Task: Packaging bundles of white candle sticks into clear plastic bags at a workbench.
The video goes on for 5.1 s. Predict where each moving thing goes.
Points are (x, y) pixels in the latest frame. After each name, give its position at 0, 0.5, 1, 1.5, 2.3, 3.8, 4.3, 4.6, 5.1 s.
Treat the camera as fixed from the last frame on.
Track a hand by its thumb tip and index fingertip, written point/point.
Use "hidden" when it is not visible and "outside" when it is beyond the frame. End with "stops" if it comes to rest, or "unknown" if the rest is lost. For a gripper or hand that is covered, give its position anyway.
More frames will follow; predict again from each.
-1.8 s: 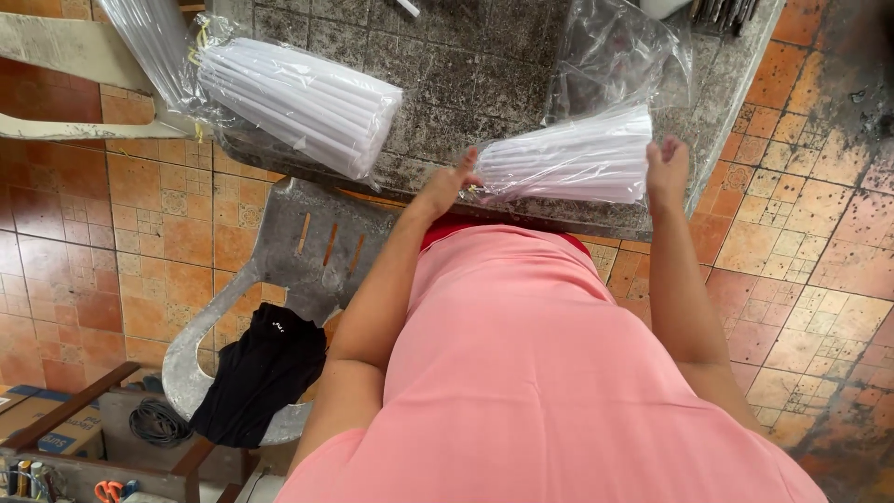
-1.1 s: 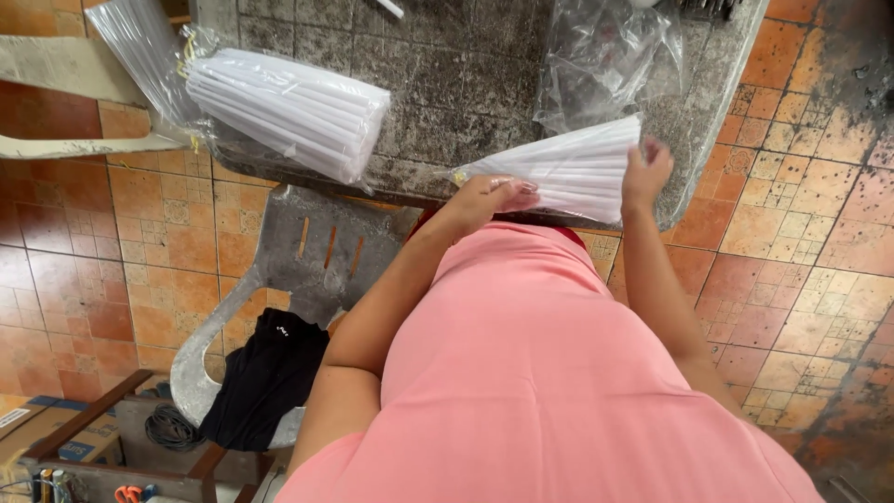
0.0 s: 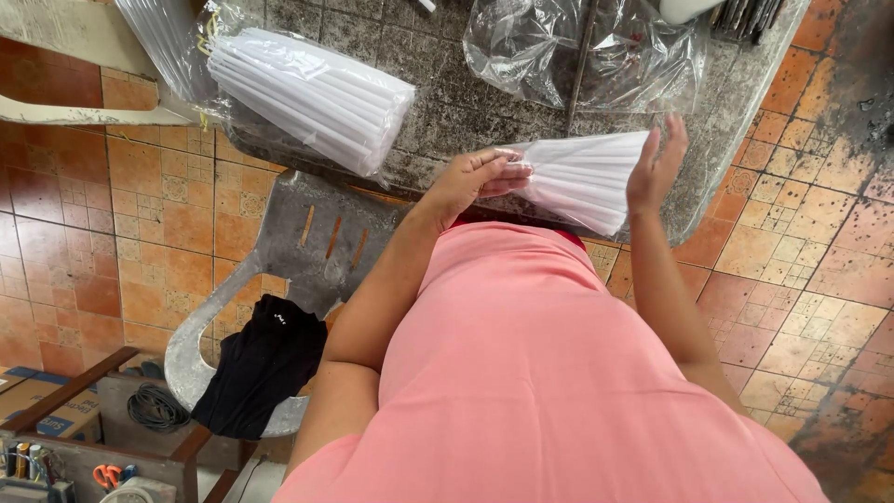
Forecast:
clear plastic packaging bag: (578, 186) (576, 176) (571, 177) (560, 171) (564, 169) (569, 182) stops
rod strung with white candles: hidden outside outside outside outside (812, 211) (746, 250) (681, 168) (537, 185)
left hand: (501, 157)/(516, 152) (527, 171)/(539, 168) (493, 158)/(505, 160) (470, 120)/(474, 129) outside (590, 220)/(553, 233) (639, 201)/(619, 199) (628, 205)/(605, 209) (477, 179)/(463, 194)
right hand: (650, 129)/(663, 114) (614, 172)/(642, 152) (617, 170)/(639, 149) (620, 171)/(640, 151) (609, 172)/(625, 158) (683, 58)/outside (722, 113)/(715, 122) (560, 161)/(610, 104) (498, 142)/(521, 50)

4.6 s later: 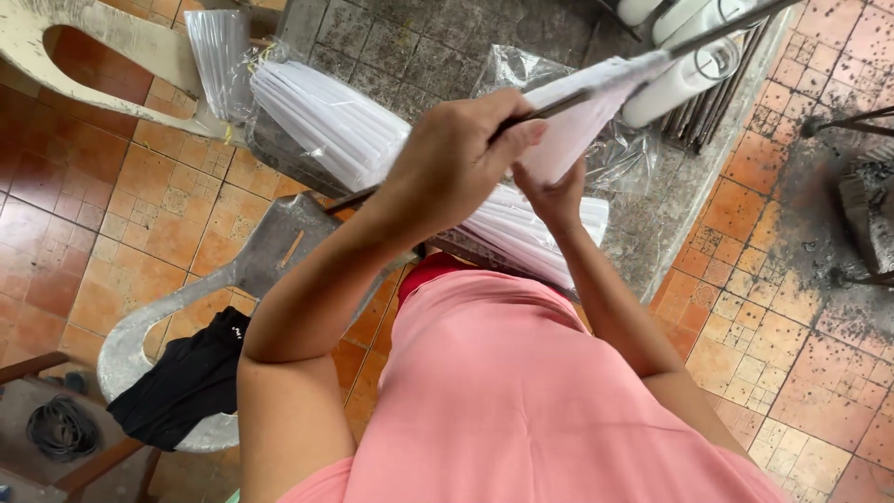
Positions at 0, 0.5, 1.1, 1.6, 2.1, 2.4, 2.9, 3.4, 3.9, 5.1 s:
rod strung with white candles: (580, 115) (491, 103) (447, 42) (502, 41) (455, 40) outside outside (438, 21) (426, 6) (426, 6)
left hand: (539, 131)/(525, 142) (431, 94)/(420, 109) (370, 15)/(366, 37) (411, 8)/(408, 33) outside outside (441, 41)/(435, 47) (442, 84)/(442, 80) (444, 114)/(446, 126) (487, 221)/(472, 185)
right hand: (517, 174)/(561, 136) (461, 115)/(484, 42) (451, 168)/(450, 164) (448, 122)/(456, 126) (433, 164)/(433, 153) (460, 192)/(460, 181) (474, 177)/(474, 168) (635, 182)/(619, 181) (586, 242)/(616, 235) (606, 249)/(605, 252)

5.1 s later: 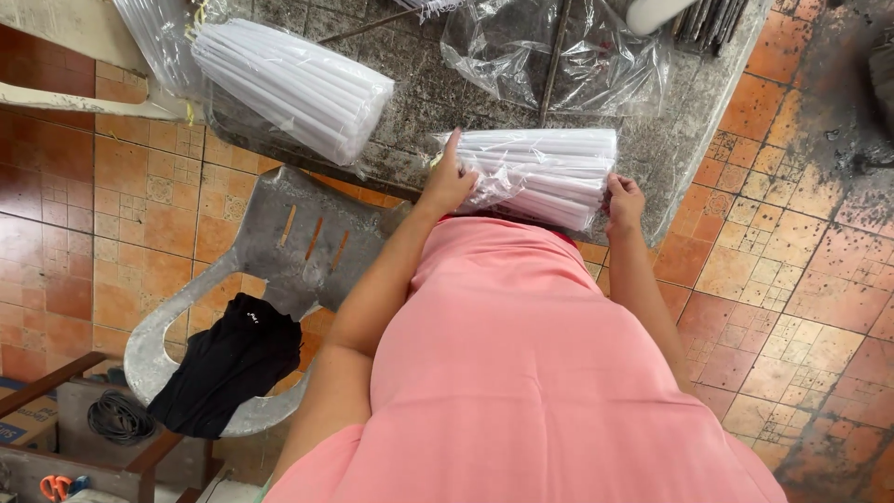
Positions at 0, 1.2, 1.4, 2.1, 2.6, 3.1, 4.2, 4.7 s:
white candle bundle with yellow tie: (538, 172) (524, 179) (527, 189) stops
empty clear plastic bag: (556, 56) (556, 56) (556, 56) (556, 56) (556, 56) (556, 56) (590, 65) (592, 54)
dark metal rod: (556, 59) (556, 59) (556, 59) (560, 10) (550, 12) outside outside outside
left hand: (478, 173)/(456, 134) (459, 21)/(464, 15) outside outside (528, 34)/(524, 49) (527, 32)/(521, 19) (487, 67)/(490, 64) (511, 64)/(511, 58)
right hand: (612, 177)/(611, 180) (591, 136)/(601, 123) (540, 110)/(546, 94) (542, 90)/(545, 91) (527, 112)/(537, 115) (518, 166)/(532, 138) (634, 97)/(634, 88) (582, 111)/(583, 105)

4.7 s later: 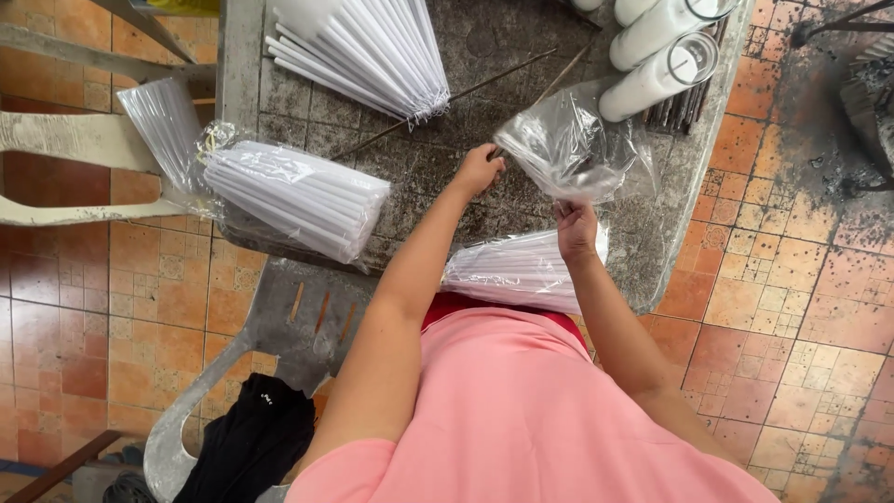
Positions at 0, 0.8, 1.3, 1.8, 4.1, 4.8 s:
empty clear plastic bag: (576, 144) (528, 154) (553, 165) (534, 169) stops
dark metal rod: (538, 105) (463, 158) (463, 158) (463, 158) hidden hidden
thin metal rod: (552, 87) (542, 105) (536, 116) (536, 116) hidden hidden
white candle bundle with yellow tie: hidden hidden hidden hidden (408, 110) (325, 228)
left hand: (502, 162)/(501, 154) (444, 187)/(421, 173) (478, 246)/(484, 234) (434, 249)/(438, 237) unknown
right hand: (572, 199)/(572, 193) (484, 217)/(485, 199) (485, 217)/(486, 193) (487, 218)/(486, 203) (444, 42)/(434, 57) (427, 374)/(408, 361)

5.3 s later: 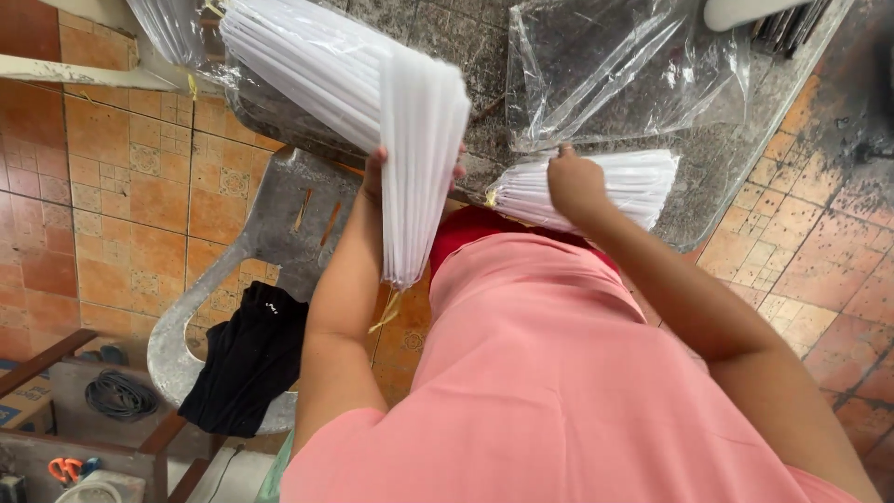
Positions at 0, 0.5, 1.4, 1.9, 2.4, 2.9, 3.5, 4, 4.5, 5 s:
white candle bundle with yellow tie: (594, 190) (594, 190) (594, 190) (594, 190) (651, 161) (676, 155) (640, 142) (642, 124) (646, 125) (637, 133)
clear plastic packaging bag: (608, 196) (608, 196) (608, 196) (608, 196) (676, 177) (703, 186) (675, 182) (667, 188) (677, 191) (684, 187)
white candle bundle with yellow tie: (419, 161) (467, 226) (473, 199) (537, 179) (694, 218) (701, 218) (650, 212) (655, 219) stops
left hand: (379, 143)/(461, 136) (481, 220)/(494, 209) (482, 197)/(493, 204) (631, 166)/(619, 175) (637, 231)/(632, 231) (634, 202)/(627, 215) (857, 165)/(799, 193) (706, 161)/(645, 145) (689, 154)/(650, 172) (714, 128)/(667, 159)
right hand: (563, 192)/(557, 178) (523, 182)/(512, 125) (545, 208)/(549, 157) (616, 220)/(625, 156) (838, 216)/(846, 195) (762, 193)/(740, 214) (718, 176)/(693, 218) (710, 173)/(686, 221) (715, 179)/(691, 224) (713, 180)/(695, 222)

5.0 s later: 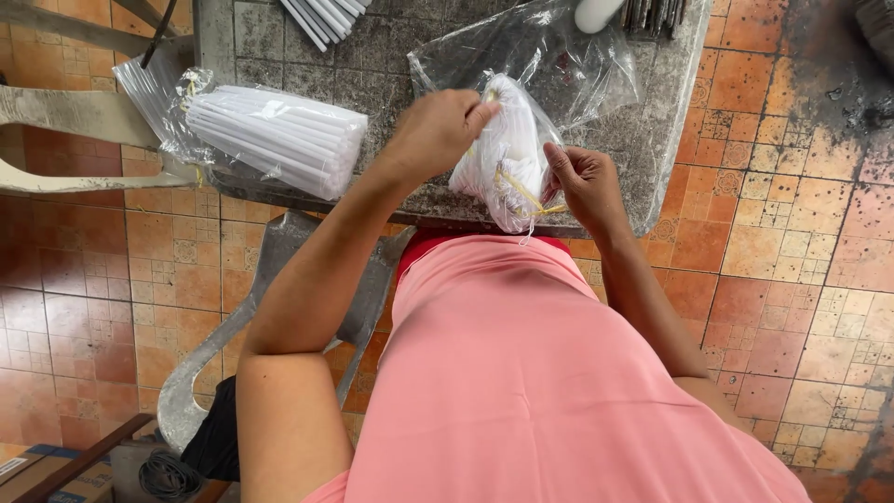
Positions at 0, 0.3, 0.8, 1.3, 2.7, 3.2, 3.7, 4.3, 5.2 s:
white candle bundle with yellow tie: (503, 129) (500, 139) (508, 129) (530, 148) (458, 127) (458, 127) (458, 127) (458, 127) (443, 129)
clear plastic packaging bag: (514, 156) (505, 169) (516, 153) (537, 163) (480, 143) (441, 144) (440, 123) (440, 123) (452, 150)
empty clear plastic bag: (528, 59) (528, 59) (528, 59) (528, 59) (566, 60) (554, 59) (601, 74) (489, 12) (497, 50)
white candle bundle with yellow tie: (513, 193) (512, 216) (497, 167) (524, 177) (483, 174) (453, 166) (443, 142) (437, 136) (424, 149)
left hand: (501, 100)/(478, 134) (516, 100)/(491, 145) (482, 114)/(474, 106) (514, 138)/(489, 153) (483, 213)/(456, 223) (475, 216)/(450, 222) (460, 201)/(435, 205) (454, 198)/(429, 198) (457, 201)/(434, 210)
right hand: (544, 147)/(547, 188) (530, 165)/(535, 208) (550, 144)/(560, 188) (570, 155)/(579, 203) (551, 94)/(565, 79) (436, 142)/(454, 143) (613, 91)/(664, 75) (456, 35)/(456, 36) (436, 155)/(457, 142)

